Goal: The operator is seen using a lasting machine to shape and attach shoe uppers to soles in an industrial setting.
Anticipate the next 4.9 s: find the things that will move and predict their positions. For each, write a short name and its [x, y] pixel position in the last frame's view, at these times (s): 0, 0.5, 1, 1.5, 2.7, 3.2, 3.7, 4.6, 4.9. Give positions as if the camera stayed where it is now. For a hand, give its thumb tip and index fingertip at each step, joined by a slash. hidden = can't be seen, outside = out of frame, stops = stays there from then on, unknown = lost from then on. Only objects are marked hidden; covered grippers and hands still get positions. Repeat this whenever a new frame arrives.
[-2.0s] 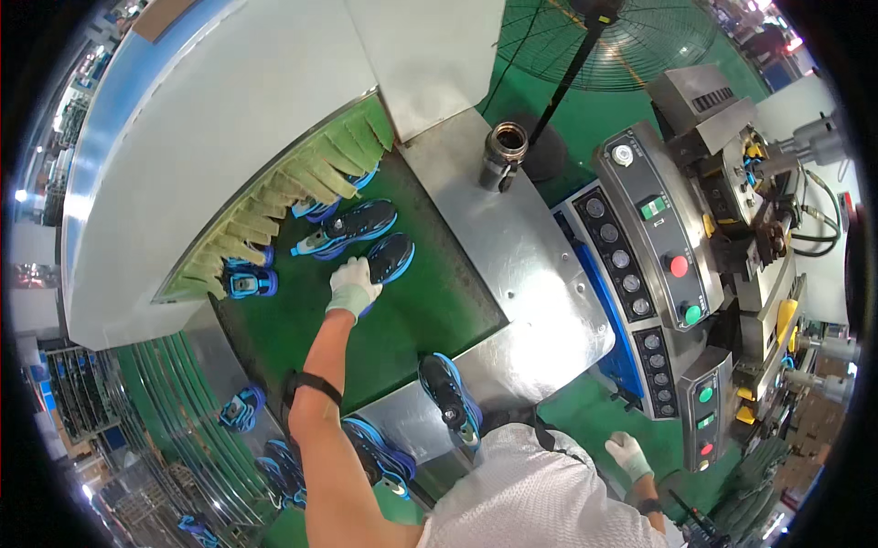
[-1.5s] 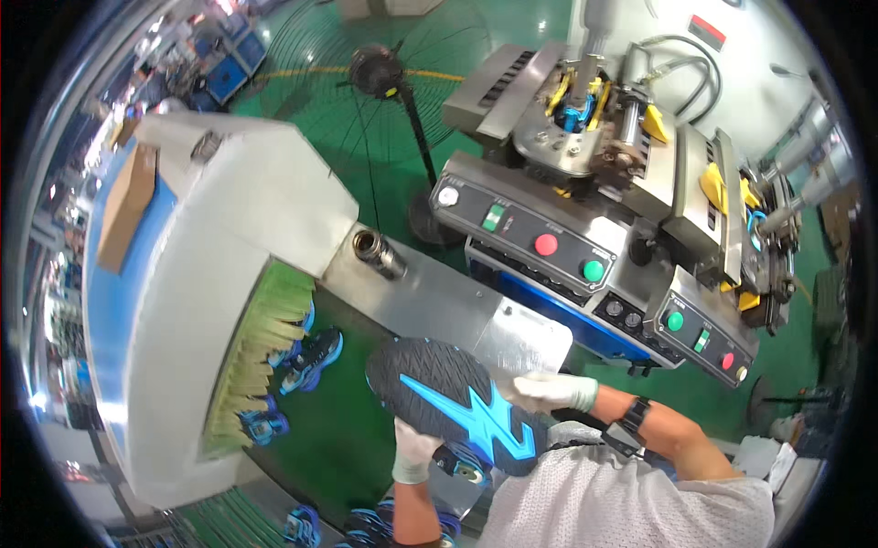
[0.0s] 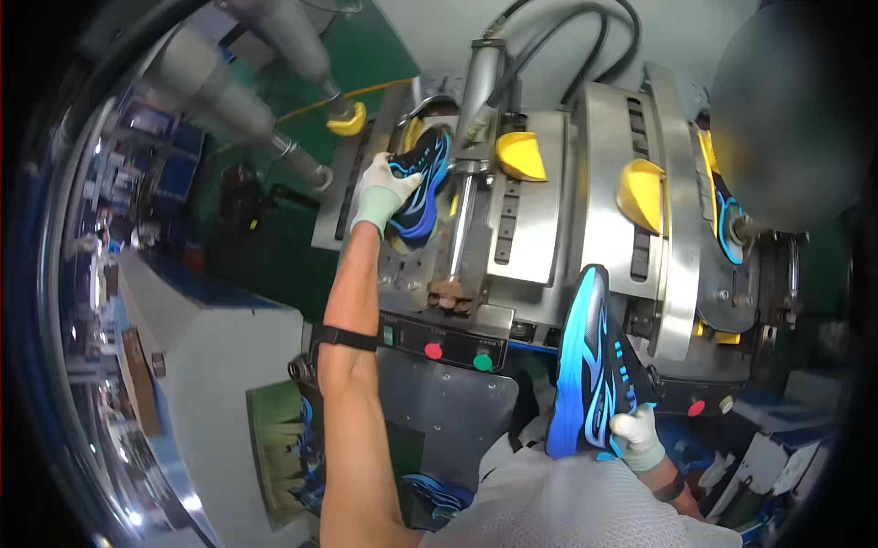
black and blue sneaker: [597, 363] [381, 261] [426, 177] [398, 240] hidden [389, 181] stops
black and blue sneaker: [420, 185] [378, 403] [450, 468] [433, 475] [453, 470] stops
black and blue sneaker: [316, 496] [316, 496] [316, 496] [316, 496] [325, 495] [373, 493] [607, 520] [750, 427] [731, 276]
black and blue sneaker: [727, 219] [727, 219] [727, 219] [727, 219] [727, 219] [727, 219] [727, 219] [700, 249] [623, 410]
left hand: [410, 181]/[379, 161] [388, 420]/[361, 413] [465, 473]/[449, 486] [462, 463]/[444, 482] [318, 495]/[318, 495] [368, 485]/[365, 480] [605, 477]/[621, 469] [680, 246]/[665, 226] [566, 429]/[557, 401]
right hand: [609, 424]/[607, 365] [429, 217]/[426, 213] [431, 166]/[443, 161] [395, 203]/[403, 176] [551, 432]/[556, 405] [426, 504]/[416, 477] [607, 482]/[604, 455] [727, 442]/[733, 417] [727, 254]/[722, 247]

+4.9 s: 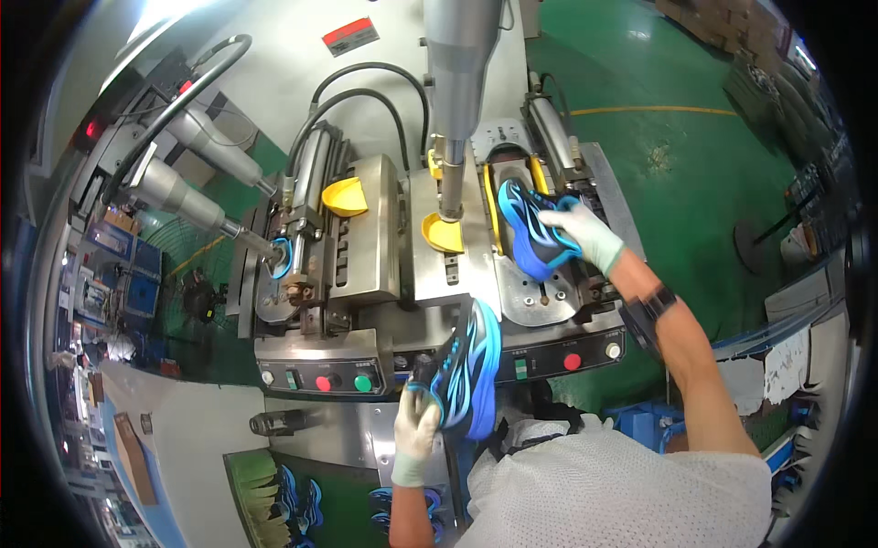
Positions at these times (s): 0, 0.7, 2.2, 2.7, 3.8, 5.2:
black and blue sneaker: [405, 499] [405, 499] [425, 459] [695, 456] hidden hidden
black and blue sneaker: [535, 230] [541, 201] [513, 197] stops
black and blue sneaker: [464, 370] [405, 477] [463, 468] [716, 508] hidden hidden
black and blue sneaker: [310, 504] [310, 504] [310, 504] [310, 504] [310, 504] [393, 433]
left hand: [434, 405]/[425, 386] [434, 477]/[413, 494] [429, 473]/[405, 456] [675, 477]/[689, 444] [366, 471]/[367, 472] [326, 465]/[305, 441]
right hand: [543, 218]/[542, 216] [528, 189]/[542, 190] [460, 461]/[481, 436] [701, 519]/[713, 511] [571, 436]/[575, 417] [377, 455]/[369, 452]

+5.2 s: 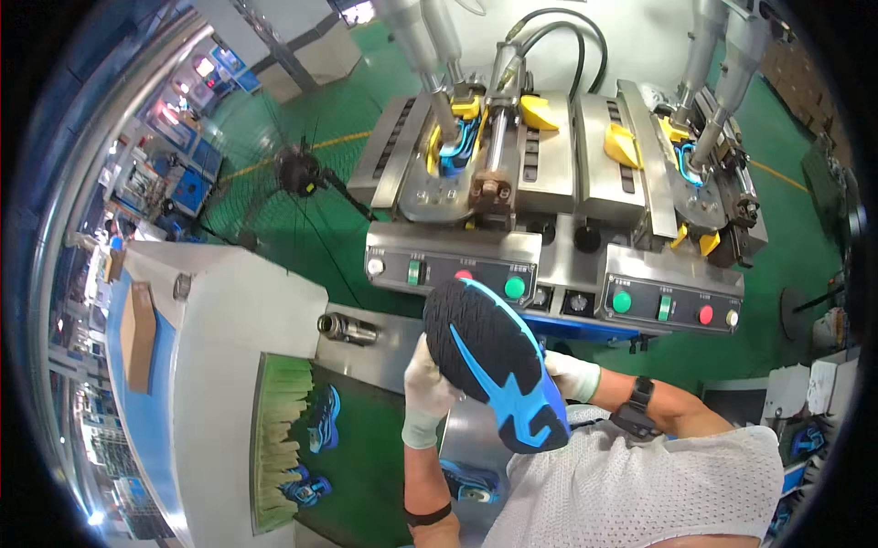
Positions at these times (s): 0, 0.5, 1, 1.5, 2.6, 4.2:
black and blue sneaker: [460, 141] [460, 141] [469, 165] [430, 211] [446, 440] [453, 464]
black and blue sneaker: [494, 363] [628, 246] [630, 250] [536, 186] [480, 153] [388, 189]
black and blue sneaker: [307, 486] [307, 486] [307, 486] [307, 486] [307, 486] [354, 495]
left hand: [465, 366]/[448, 330] [455, 186]/[434, 171] [471, 167]/[444, 154] [428, 246]/[401, 237] [479, 437]/[458, 454] [348, 491]/[348, 490]
right hand: [525, 365]/[500, 365] [671, 284]/[632, 250] [655, 293]/[636, 262] [565, 215]/[553, 209] [466, 134]/[471, 139] [484, 444]/[468, 418]

